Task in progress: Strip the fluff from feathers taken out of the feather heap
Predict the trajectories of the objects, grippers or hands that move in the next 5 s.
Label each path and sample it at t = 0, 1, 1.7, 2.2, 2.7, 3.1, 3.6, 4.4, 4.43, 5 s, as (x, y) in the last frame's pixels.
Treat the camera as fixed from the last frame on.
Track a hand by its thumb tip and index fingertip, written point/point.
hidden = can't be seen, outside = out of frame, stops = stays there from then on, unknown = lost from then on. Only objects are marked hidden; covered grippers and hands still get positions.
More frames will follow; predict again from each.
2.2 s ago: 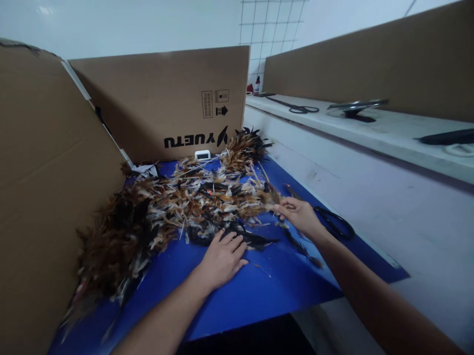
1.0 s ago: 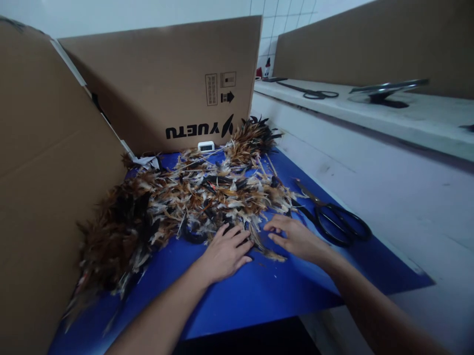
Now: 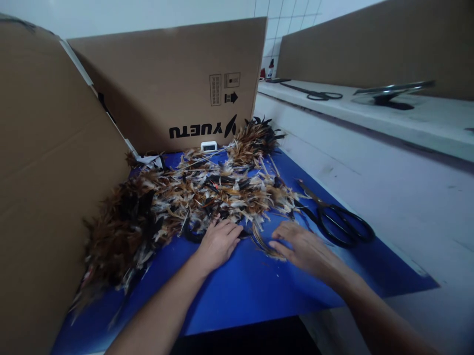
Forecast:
small bunch of brown feathers: (265, 248) (252, 217) (246, 219) stops
left hand: (239, 240)/(245, 230) (245, 239)/(245, 233) (242, 233)/(240, 236) (239, 232)/(237, 233) (237, 229)/(235, 234) (241, 232)/(236, 235) stops
right hand: (274, 241)/(274, 240) (251, 229)/(255, 230) (245, 227)/(247, 231) (244, 228)/(247, 230) (247, 230)/(245, 222) (247, 233)/(248, 230) stops

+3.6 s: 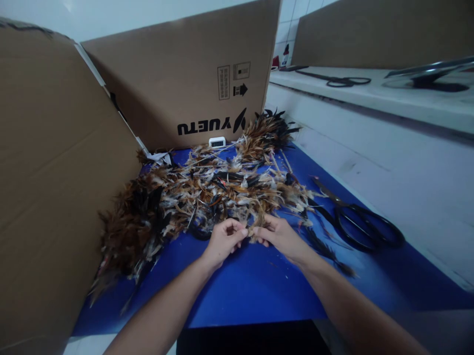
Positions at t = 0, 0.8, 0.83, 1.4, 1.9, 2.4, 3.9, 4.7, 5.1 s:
right hand: (252, 229)/(255, 230) (251, 230)/(254, 228) (251, 231)/(253, 228) (252, 228)/(256, 227) (261, 223)/(263, 205) (250, 230)/(248, 231) (250, 229)/(250, 229) (250, 226)/(251, 222) (250, 228)/(253, 219)

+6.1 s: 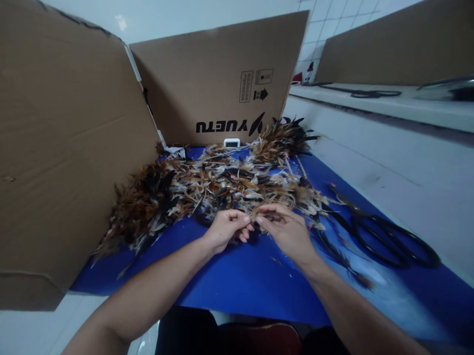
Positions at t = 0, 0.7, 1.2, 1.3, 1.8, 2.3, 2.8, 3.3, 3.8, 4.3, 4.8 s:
small bunch of brown feathers: (257, 213) (248, 202) (234, 192) (233, 191) (232, 187) (237, 192) (242, 201) (249, 206) (256, 216) (246, 200) (235, 192)
small grey fluffy feather: hidden (231, 239) (231, 239) (231, 239) (231, 237) (252, 218) (249, 211) (250, 218) hidden hidden hidden
left hand: (253, 217)/(251, 224) (245, 206)/(242, 212) (232, 196)/(233, 201) (231, 196)/(232, 200) (230, 195)/(230, 199) (236, 200)/(235, 205) (241, 203)/(240, 207) (245, 209)/(245, 212) (249, 215)/(250, 219) (238, 201)/(237, 206) (229, 194)/(229, 198)
right hand: (257, 218)/(259, 212) (261, 213)/(262, 207) (240, 237)/(239, 243) (244, 240)/(239, 241) (239, 244)/(237, 253) (249, 219)/(256, 221) (251, 214)/(245, 213) (249, 219)/(256, 229) (249, 220)/(256, 230) (252, 213)/(252, 220) (242, 228)/(241, 231)

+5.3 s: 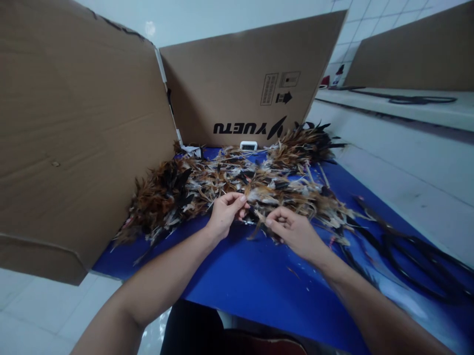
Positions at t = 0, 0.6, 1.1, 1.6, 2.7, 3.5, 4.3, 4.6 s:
small bunch of brown feathers: (253, 194) (261, 203) (269, 211) (262, 202) (271, 211) (273, 213) (265, 202) (266, 200)
slender brown feather: (258, 229) (268, 252) stops
left hand: (247, 198)/(246, 202) (254, 203)/(254, 208) (263, 211)/(260, 215) (254, 204)/(253, 209) (267, 215)/(263, 222) (270, 221)/(266, 226) (262, 210)/(261, 214) (261, 210)/(261, 215)
right hand: (265, 221)/(269, 225) (272, 214)/(271, 211) (270, 217)/(267, 213) (268, 219)/(263, 215) (267, 218)/(265, 221) (269, 217)/(269, 220) (294, 229)/(281, 230) (293, 230)/(289, 235)

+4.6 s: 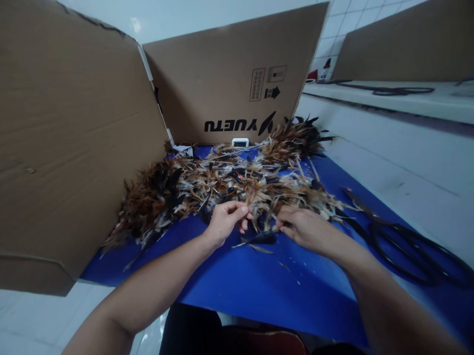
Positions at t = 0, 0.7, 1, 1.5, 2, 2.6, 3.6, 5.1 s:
small bunch of brown feathers: (255, 197) (257, 199) (262, 207) (253, 198) (255, 200) (262, 208) stops
left hand: (251, 207)/(251, 212) (252, 208)/(252, 213) (257, 215)/(256, 221) (249, 206)/(248, 213) (251, 208)/(250, 213) (256, 215)/(255, 219) (260, 217)/(258, 224) (257, 215)/(254, 220)
right hand: (284, 225)/(280, 230) (271, 215)/(269, 219) (270, 219)/(272, 225) (272, 217)/(272, 222) (265, 217)/(263, 218) (267, 212)/(266, 219) (263, 213)/(263, 221) (263, 216)/(261, 214)

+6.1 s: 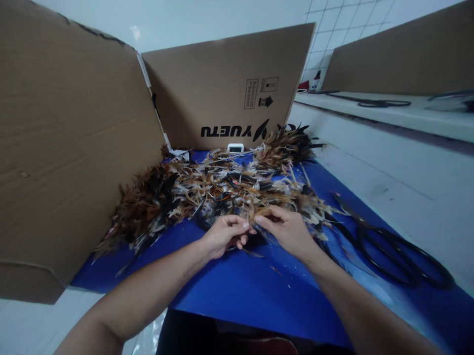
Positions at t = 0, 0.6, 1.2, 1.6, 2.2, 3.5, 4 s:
small bunch of brown feathers: (256, 214) (256, 214) (254, 216) (248, 205) (243, 203) (247, 208) (249, 209)
left hand: (252, 224)/(250, 229) (253, 225)/(252, 231) (254, 227)/(253, 233) (245, 215)/(244, 222) (242, 214)/(241, 219) (245, 215)/(244, 221) (248, 218)/(246, 220)
right hand: (257, 217)/(254, 218) (256, 218)/(254, 219) (254, 220)/(252, 225) (261, 213)/(259, 210) (255, 219)/(253, 211) (248, 227)/(250, 228) (249, 223)/(254, 225)

